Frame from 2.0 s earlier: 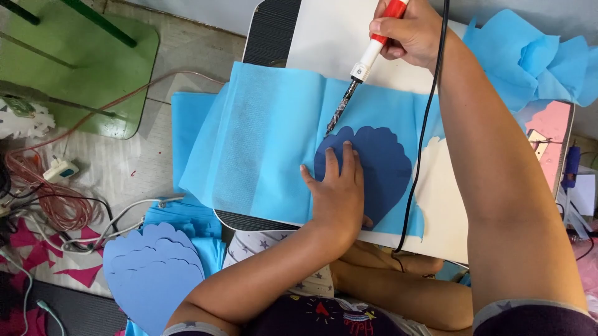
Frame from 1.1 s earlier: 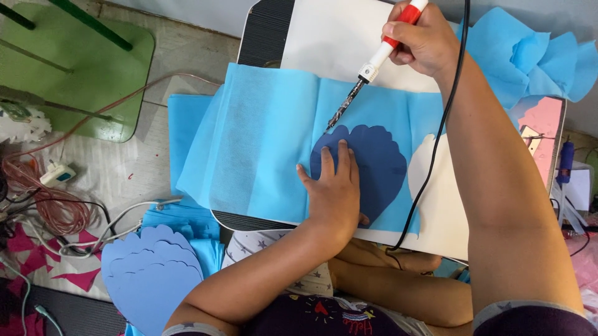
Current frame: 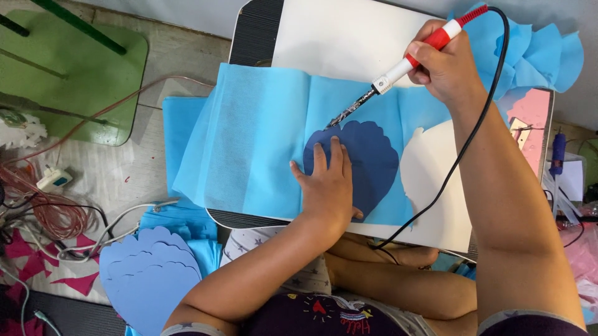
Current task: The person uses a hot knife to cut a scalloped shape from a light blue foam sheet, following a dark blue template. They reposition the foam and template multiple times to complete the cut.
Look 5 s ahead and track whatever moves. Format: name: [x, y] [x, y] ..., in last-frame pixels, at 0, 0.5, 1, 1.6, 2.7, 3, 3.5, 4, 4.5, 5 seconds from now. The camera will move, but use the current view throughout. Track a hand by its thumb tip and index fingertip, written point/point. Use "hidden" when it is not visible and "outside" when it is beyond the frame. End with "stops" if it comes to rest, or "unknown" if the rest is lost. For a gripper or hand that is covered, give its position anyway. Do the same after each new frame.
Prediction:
red and white hot knife: [394, 75] [488, 47] [527, 218] [384, 241] [375, 235] [374, 234] [378, 234] [381, 237] [384, 241] [390, 243]
left hand: [363, 218]/[341, 147] [364, 202]/[344, 146] [327, 119]/[341, 121] [341, 142]/[368, 123] [342, 142]/[369, 127] [357, 132]/[379, 133] [354, 141]/[377, 127] [356, 152]/[382, 125] [356, 150]/[380, 125] [360, 155]/[382, 121]
right hand: [408, 47]/[418, 51] [537, 25]/[539, 36] [581, 257]/[585, 242] [381, 259]/[393, 253] [371, 250]/[381, 248] [372, 248]/[380, 246] [376, 249]/[383, 247] [378, 250]/[385, 250] [376, 255]/[388, 254] [384, 260]/[390, 255]

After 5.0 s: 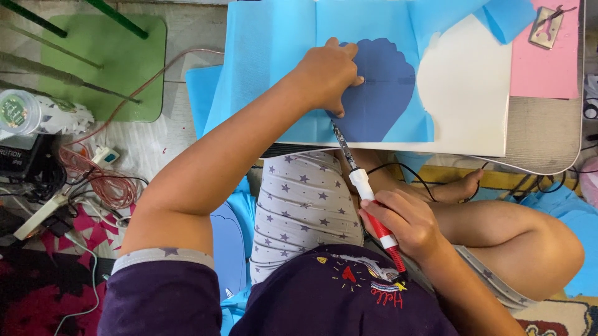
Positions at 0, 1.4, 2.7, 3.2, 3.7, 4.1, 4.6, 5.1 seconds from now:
red and white hot knife: [365, 190] [378, 198] [387, 209] [379, 198] [372, 185] [379, 186] [538, 147] outside
left hand: [342, 117]/[361, 80] [343, 120]/[353, 81] [342, 121]/[354, 79] [335, 106]/[355, 79] [335, 108]/[353, 83] [335, 107]/[353, 83] [348, 110]/[339, 96] [379, 128]/[363, 86]
right hand: [361, 208]/[366, 202] [375, 218]/[382, 210] [385, 228]/[391, 222] [379, 217]/[386, 209] [370, 202]/[376, 195] [377, 204]/[386, 199] [585, 188]/[587, 176] outside

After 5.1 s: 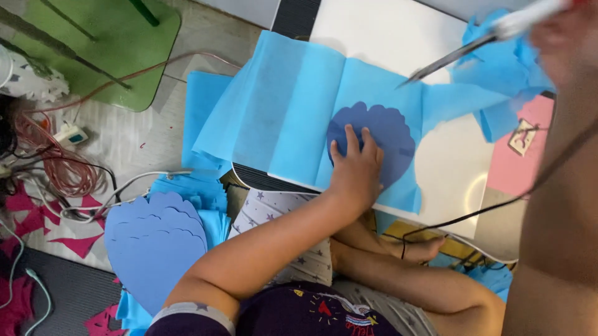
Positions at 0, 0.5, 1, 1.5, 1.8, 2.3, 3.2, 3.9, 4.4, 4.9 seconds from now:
red and white hot knife: [519, 21] [324, 55] [313, 61] [303, 64] [298, 63] [301, 59] [304, 56] [315, 45] [312, 51] [311, 48]
left hand: [379, 184]/[374, 144] [368, 177]/[367, 140] [374, 187]/[365, 136] [370, 177]/[364, 135] [367, 167]/[364, 133] [364, 160]/[364, 132] [365, 163]/[366, 132] [371, 184]/[366, 140] [371, 181]/[366, 142] [368, 176]/[367, 141]
right hand: outside [317, 17]/[316, 36] [301, 27]/[302, 45] [287, 36]/[291, 47] [280, 39]/[283, 46] [287, 36]/[291, 46] [290, 32]/[294, 44] [306, 16]/[307, 33] [304, 24]/[305, 39] [303, 22]/[304, 35]

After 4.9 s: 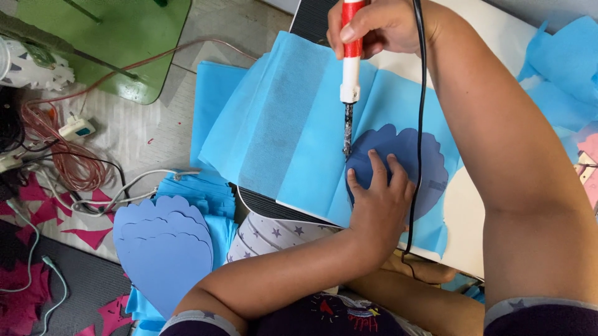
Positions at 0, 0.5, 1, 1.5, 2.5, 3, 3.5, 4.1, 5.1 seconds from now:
red and white hot knife: [350, 75] [360, 63] [364, 58] [386, 57] [415, 60] [413, 51] [411, 54] [504, 33] [586, 202]
left hand: [401, 214]/[404, 175] [395, 204]/[401, 174] [400, 216]/[401, 175] [404, 228]/[392, 175] [402, 231]/[392, 176] [402, 230]/[392, 175] [401, 231]/[391, 176] [401, 228]/[390, 173] [400, 211]/[390, 161]
right hand: [344, 44]/[343, 55] [360, 29]/[354, 39] [363, 23]/[357, 37] [396, 17]/[385, 32] [435, 20]/[422, 34] [430, 13]/[418, 29] [430, 13]/[417, 29] outside [571, 219]/[561, 206]

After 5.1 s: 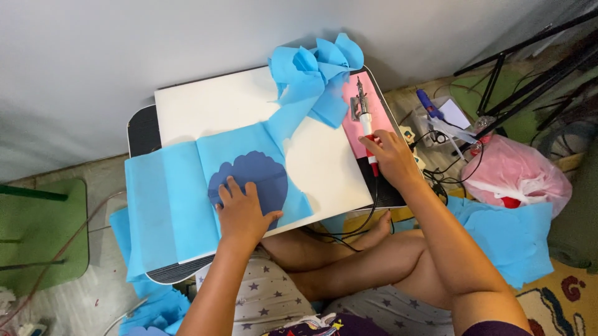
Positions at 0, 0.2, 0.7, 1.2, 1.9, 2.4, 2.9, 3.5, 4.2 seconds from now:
red and white hot knife: [366, 128] [366, 125] [357, 120] stops
long light blue sheet: [190, 194] [190, 194] [190, 194] [189, 194] [188, 190] [188, 190] [188, 190] [189, 179] [184, 146]
left hand: [279, 214]/[246, 189] [279, 214]/[247, 189] [269, 212]/[248, 186] [203, 177]/[201, 155] [247, 186]/[237, 159] [268, 209]/[263, 188] [265, 207]/[260, 190] [263, 207]/[254, 188] [291, 219]/[262, 190]
right hand: [374, 141]/[364, 139] [383, 144]/[368, 140] [240, 183]/[235, 161] [234, 198]/[227, 186] [241, 197]/[237, 172] [269, 174]/[259, 137] [284, 177]/[274, 143] [245, 151]/[244, 109] [220, 92]/[214, 74]

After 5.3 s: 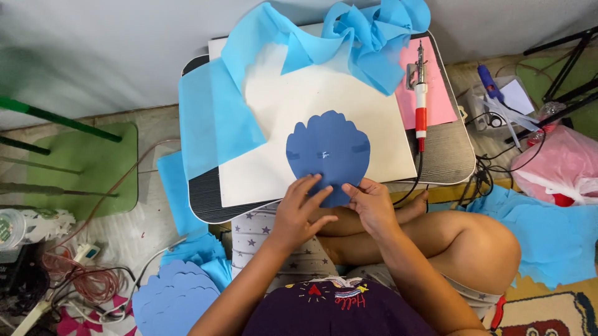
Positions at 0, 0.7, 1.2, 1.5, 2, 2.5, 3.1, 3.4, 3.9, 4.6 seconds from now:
dark blue scalloped template: [328, 156] [312, 161] [231, 162] [175, 165] [1, 197] [132, 150] [253, 133] [246, 105] [258, 122] [258, 121]
long light blue sheet: [231, 103] [231, 103] [231, 103] [231, 103] [231, 103] [210, 96] [216, 94] [212, 107] [218, 100] [210, 113]
light blue scalloped cutout: hidden [319, 164] [492, 195] hidden hidden hidden hidden hidden hidden hidden
left hand: [338, 216]/[330, 186] [327, 213]/[299, 162] [189, 186]/[180, 191] [139, 197]/[142, 192] [32, 255]/[40, 252] [150, 199]/[152, 201] [248, 164]/[260, 133] [247, 140]/[254, 107] [269, 144]/[261, 113] [269, 154]/[257, 125]
right hand: [340, 183]/[339, 180] [308, 195]/[327, 204] [531, 191]/[548, 203] unknown

